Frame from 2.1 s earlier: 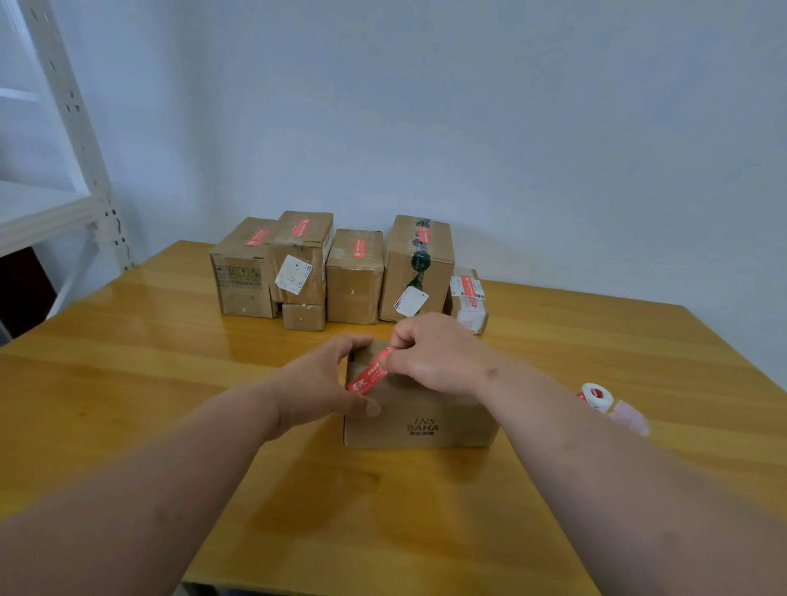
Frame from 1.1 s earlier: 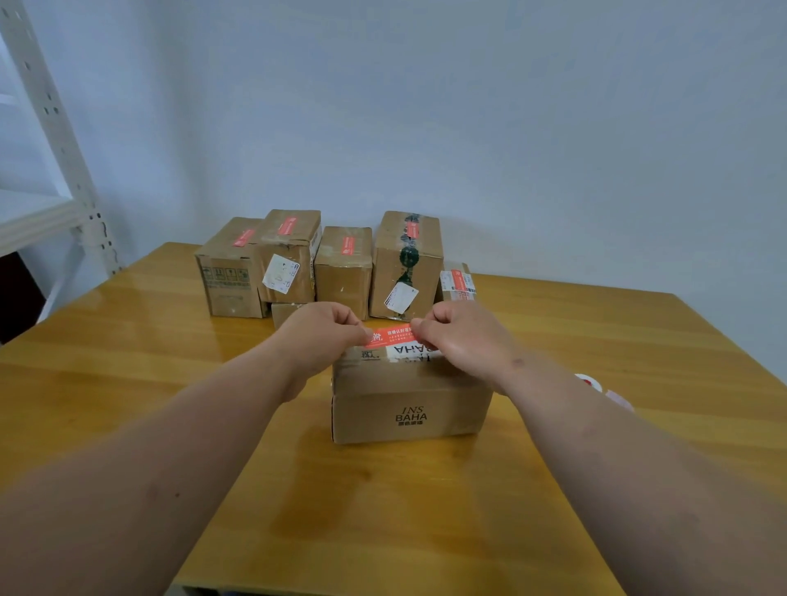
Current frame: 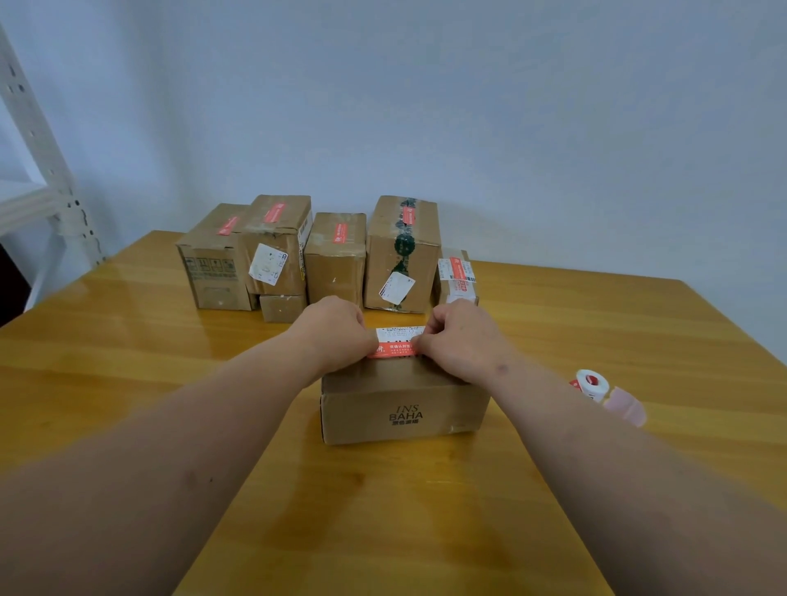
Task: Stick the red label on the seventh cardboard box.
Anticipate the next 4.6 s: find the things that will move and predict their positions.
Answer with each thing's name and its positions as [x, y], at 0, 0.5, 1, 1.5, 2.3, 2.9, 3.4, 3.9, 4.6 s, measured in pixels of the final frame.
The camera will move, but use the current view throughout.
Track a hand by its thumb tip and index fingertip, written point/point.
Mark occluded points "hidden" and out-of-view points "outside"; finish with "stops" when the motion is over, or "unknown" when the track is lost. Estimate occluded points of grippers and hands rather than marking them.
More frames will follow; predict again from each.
left hand: [374, 337]/[364, 346] [375, 340]/[363, 347] [375, 352]/[367, 332] [395, 353]/[371, 317] [390, 359]/[372, 314] [382, 347]/[371, 313] [379, 356]/[377, 315] [378, 365]/[379, 319] [380, 356]/[376, 318]
right hand: [410, 336]/[421, 341] [408, 339]/[421, 344] [424, 346]/[427, 332] [406, 356]/[424, 321] [402, 358]/[421, 327] [431, 341]/[422, 327] [411, 354]/[418, 328] [404, 360]/[417, 329] [416, 359]/[419, 329]

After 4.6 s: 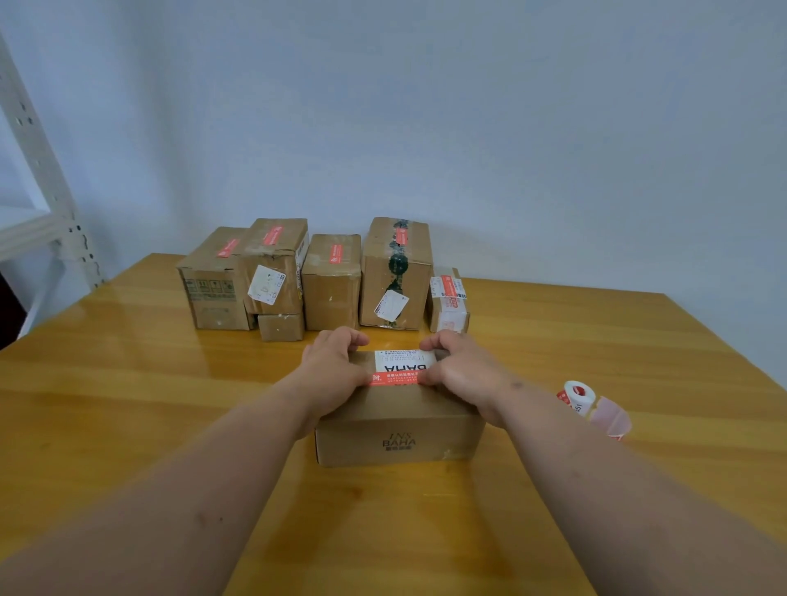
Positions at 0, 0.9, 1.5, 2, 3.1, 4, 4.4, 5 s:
left hand: [376, 371]/[372, 335] [366, 394]/[355, 377] [310, 337]/[308, 401] [372, 376]/[364, 343] [414, 382]/[398, 364] [362, 366]/[373, 352] [341, 361]/[369, 354] [330, 368]/[347, 355]
right hand: [411, 374]/[413, 344] [435, 371]/[432, 351] [433, 351]/[449, 397] [409, 371]/[408, 340] [417, 369]/[402, 345] [415, 374]/[400, 349] [415, 352]/[411, 342] [389, 366]/[394, 372]

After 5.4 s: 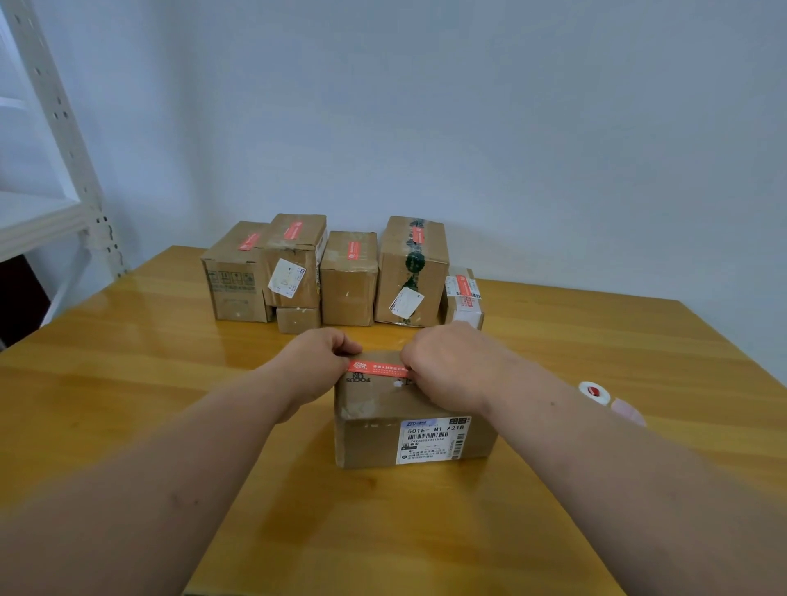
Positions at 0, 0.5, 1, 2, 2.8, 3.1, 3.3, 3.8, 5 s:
left hand: [350, 357]/[364, 344] [349, 354]/[365, 343] [388, 359]/[396, 355] [399, 390]/[397, 339] [416, 388]/[364, 355] [416, 389]/[363, 356] [415, 389]/[362, 358] [412, 387]/[365, 349] [408, 386]/[365, 349]
right hand: [402, 366]/[405, 370] [419, 347]/[423, 361] [422, 370]/[418, 359] [439, 356]/[426, 345] [424, 368]/[433, 371] [418, 376]/[425, 374] [419, 372]/[426, 373] [426, 370]/[411, 364] [409, 375]/[426, 369]

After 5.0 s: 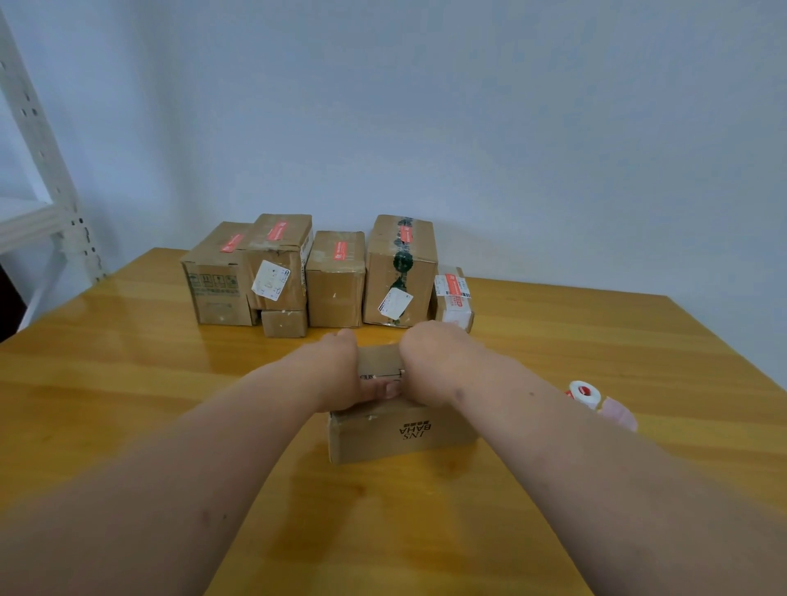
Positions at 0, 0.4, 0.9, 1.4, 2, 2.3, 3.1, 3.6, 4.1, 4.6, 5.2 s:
red label sticker: [441, 382] [441, 382] [441, 382] [441, 382] [441, 382] [441, 382] [451, 382] [457, 381] [441, 343] [418, 342] [397, 356]
left hand: [396, 390]/[352, 352] [399, 389]/[353, 352] [396, 391]/[351, 354] [407, 381]/[408, 330] [401, 384]/[414, 370] [401, 376]/[412, 369] [417, 358]/[411, 362] [422, 355]/[423, 361] [398, 342]/[397, 335] [381, 339]/[382, 335] [374, 346]/[370, 350]
right hand: [397, 378]/[415, 372] [410, 371]/[423, 375] [398, 381]/[401, 377] [469, 363]/[447, 341] [469, 372]/[443, 343] [468, 367]/[443, 342] [476, 358]/[444, 343] [477, 361]/[445, 344] [470, 313]/[454, 325] [432, 337]/[431, 333] [419, 346]/[419, 345]

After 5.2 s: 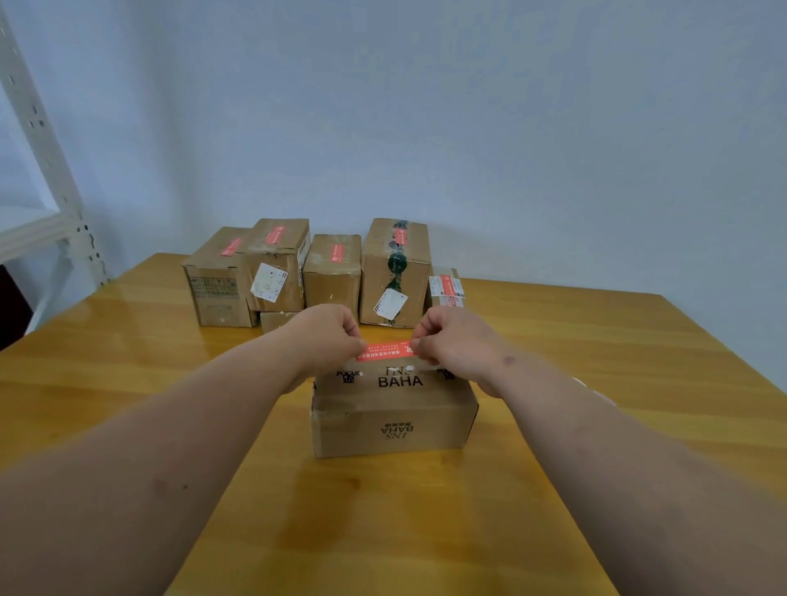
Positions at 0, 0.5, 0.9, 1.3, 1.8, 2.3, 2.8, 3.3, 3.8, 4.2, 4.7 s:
red label sticker: [387, 351] [384, 366] [386, 366] stops
left hand: [368, 343]/[363, 347] [358, 350]/[360, 349] [362, 351]/[362, 346] [364, 353]/[363, 345] [363, 358]/[364, 347] [365, 357]/[360, 351] [386, 354]/[360, 331] [368, 373]/[357, 335] [376, 356]/[351, 332] [366, 351]/[350, 330] [379, 369]/[355, 336]
right hand: [411, 343]/[411, 342] [410, 355]/[405, 354] [409, 355]/[404, 354] [409, 356]/[404, 353] [409, 358]/[403, 353] [409, 361]/[407, 351] [395, 348]/[415, 321] [424, 368]/[420, 332] [400, 361]/[413, 337] [404, 350]/[412, 338] [392, 370]/[416, 338]

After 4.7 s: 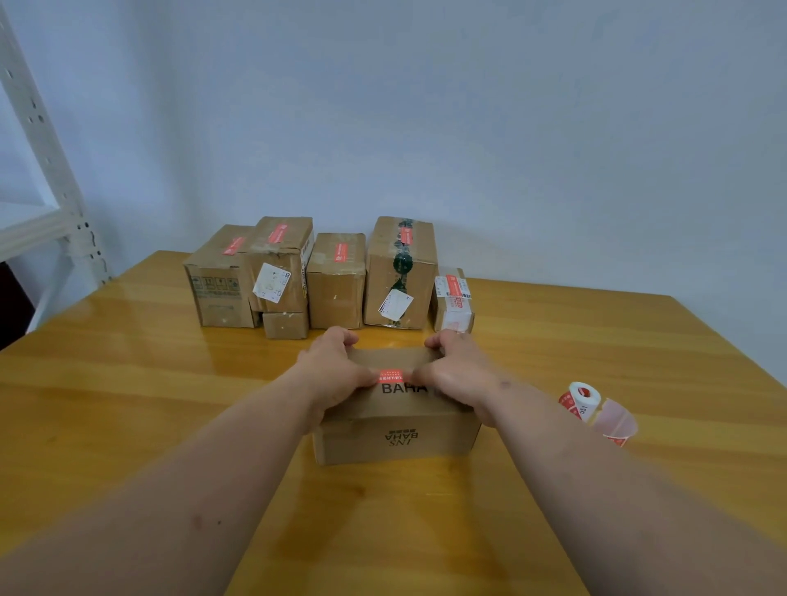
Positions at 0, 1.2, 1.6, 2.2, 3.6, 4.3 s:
brown cardboard box printed INS BAHA: [397, 408] [397, 408] [397, 408] [391, 422] [519, 298] [488, 289]
left hand: [384, 374]/[359, 339] [371, 366]/[362, 337] [362, 379]/[363, 340] [339, 355]/[317, 354] [453, 335]/[445, 309] [423, 332]/[422, 315]
right hand: [398, 375]/[422, 342] [425, 357]/[421, 339] [418, 376]/[421, 339] [432, 458]/[426, 355] [502, 290]/[543, 290] [493, 297]/[516, 277]

